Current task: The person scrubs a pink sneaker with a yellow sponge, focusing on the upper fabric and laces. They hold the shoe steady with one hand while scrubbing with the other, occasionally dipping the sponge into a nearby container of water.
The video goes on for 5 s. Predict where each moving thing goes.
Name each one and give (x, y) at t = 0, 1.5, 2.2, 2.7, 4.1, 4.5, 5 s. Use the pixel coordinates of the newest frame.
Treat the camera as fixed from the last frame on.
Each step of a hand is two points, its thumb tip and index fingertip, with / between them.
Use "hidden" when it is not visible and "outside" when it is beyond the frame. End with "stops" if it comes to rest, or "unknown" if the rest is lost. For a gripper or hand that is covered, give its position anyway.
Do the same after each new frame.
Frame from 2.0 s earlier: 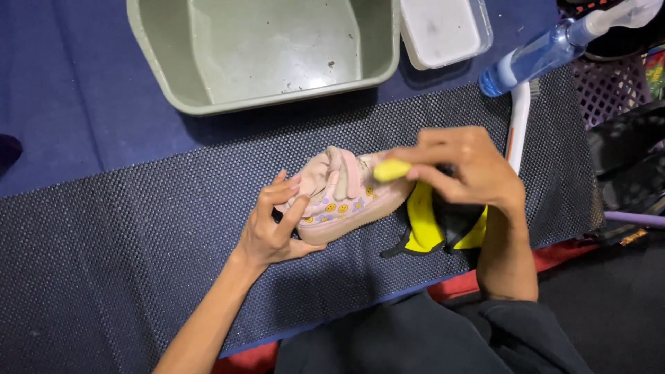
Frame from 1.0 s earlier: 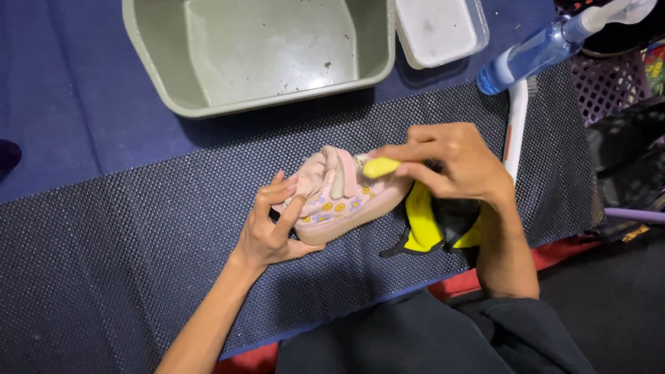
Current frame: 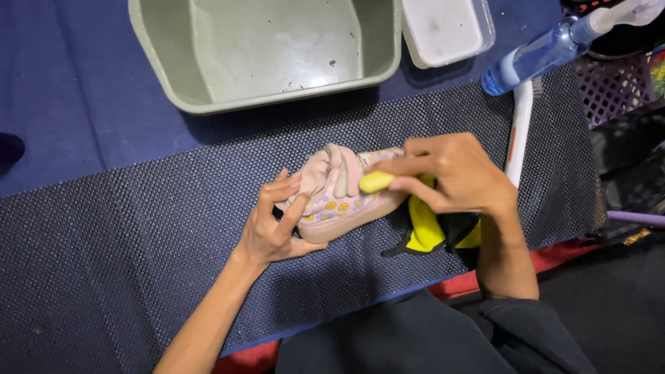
yellow scrub brush: (382, 181) (393, 179) (393, 174) (395, 171) (391, 190) (390, 175) (393, 175)
right hand: (390, 182)/(373, 172) (400, 182)/(380, 173) (399, 176)/(381, 167) (404, 174)/(386, 162) (393, 197)/(377, 182) (394, 178)/(378, 164) (396, 178)/(379, 164)

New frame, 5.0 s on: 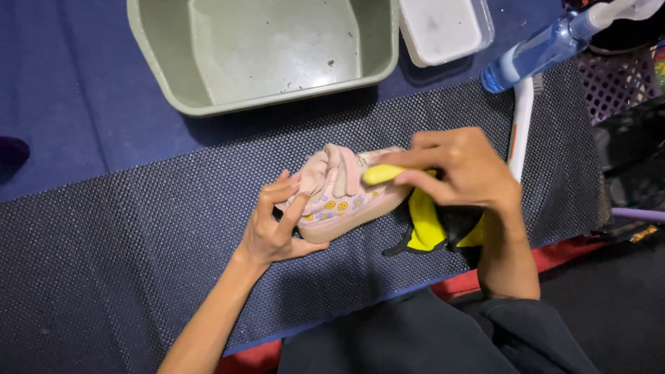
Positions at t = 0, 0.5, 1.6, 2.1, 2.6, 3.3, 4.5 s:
yellow scrub brush: (390, 173) (397, 171) (360, 201) (352, 220) (336, 229) (356, 213) (345, 214)
left hand: (334, 235)/(306, 196) (335, 235)/(304, 195) (343, 250)/(314, 210) (345, 239)/(311, 206) (340, 245)/(307, 201) (341, 237)/(303, 197) (338, 228)/(299, 193)
right hand: (393, 177)/(376, 163) (402, 181)/(388, 165) (366, 206)/(345, 184) (356, 223)/(336, 201) (343, 241)/(324, 215) (359, 221)/(347, 207) (353, 220)/(338, 207)

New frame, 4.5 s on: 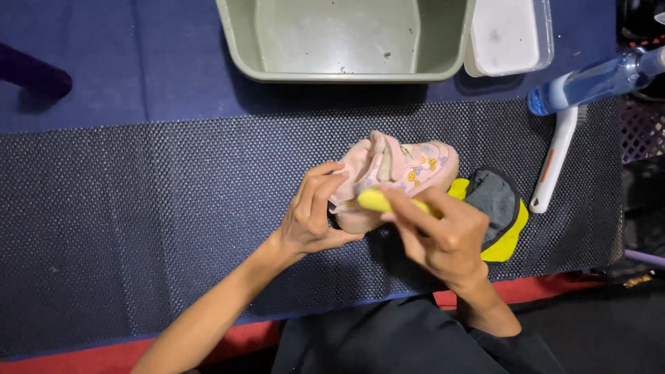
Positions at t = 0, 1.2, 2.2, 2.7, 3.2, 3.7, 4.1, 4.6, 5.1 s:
pink sneaker with smiley print: (394, 180) (393, 184) (392, 192) (397, 195) (397, 195) (396, 193) (392, 190) stops
yellow scrub brush: (391, 204) (374, 220) (394, 225) (385, 241) (393, 239) (416, 217) (392, 232) (388, 228) (380, 233)
left hand: (373, 218)/(346, 175) (373, 230)/(338, 181) (381, 231)/(342, 212) (381, 245)/(347, 219) (376, 236)/(351, 217) (385, 232)/(350, 212) (381, 225)/(344, 197) (381, 225)/(343, 193) (380, 237)/(344, 200)
right hand: (398, 211)/(386, 195) (380, 226)/(374, 206) (406, 223)/(384, 211) (395, 243)/(370, 229) (403, 244)/(385, 229) (420, 227)/(427, 215) (407, 233)/(395, 230) (397, 235)/(380, 224) (386, 242)/(375, 220)

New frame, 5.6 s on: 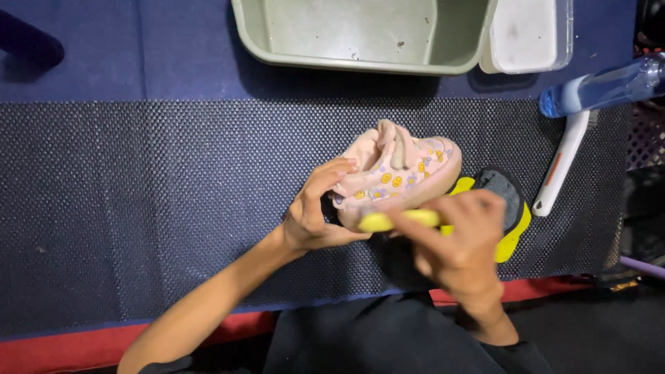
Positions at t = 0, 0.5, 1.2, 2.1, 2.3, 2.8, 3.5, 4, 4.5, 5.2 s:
yellow scrub brush: (398, 220) (423, 201) (435, 191) (432, 193) (439, 190) (441, 183) (470, 178) (440, 185) (433, 176) (439, 175)
left hand: (378, 237)/(340, 175) (382, 220)/(343, 176) (377, 224)/(338, 168) (373, 219)/(337, 162) (372, 225)/(336, 162) (374, 227)/(343, 170) (374, 226)/(344, 164) (375, 222)/(346, 164) (374, 227)/(344, 167) (372, 228)/(343, 163)
right hand: (410, 224)/(387, 212) (419, 203)/(410, 185) (437, 198)/(432, 180) (454, 200)/(419, 184) (463, 186)/(424, 176) (449, 178)/(426, 167) (469, 178)/(456, 163) (448, 181)/(424, 168) (445, 180)/(417, 161) (460, 177)/(424, 160)

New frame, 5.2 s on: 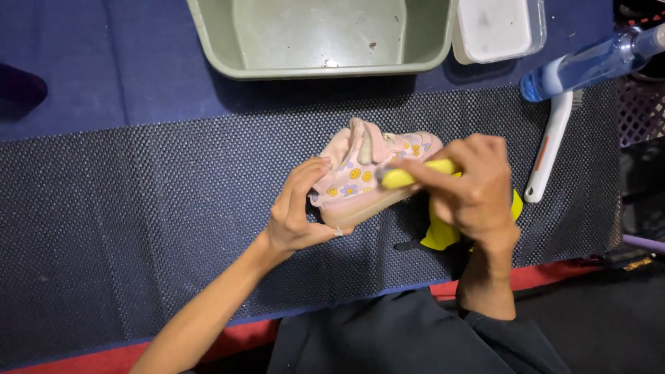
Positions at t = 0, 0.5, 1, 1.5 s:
yellow scrub brush: (418, 173) (420, 175) (419, 162) (422, 156)
right hand: (439, 173)/(400, 160) (446, 192)/(405, 164) (410, 173)/(401, 153) (419, 159)/(407, 151)

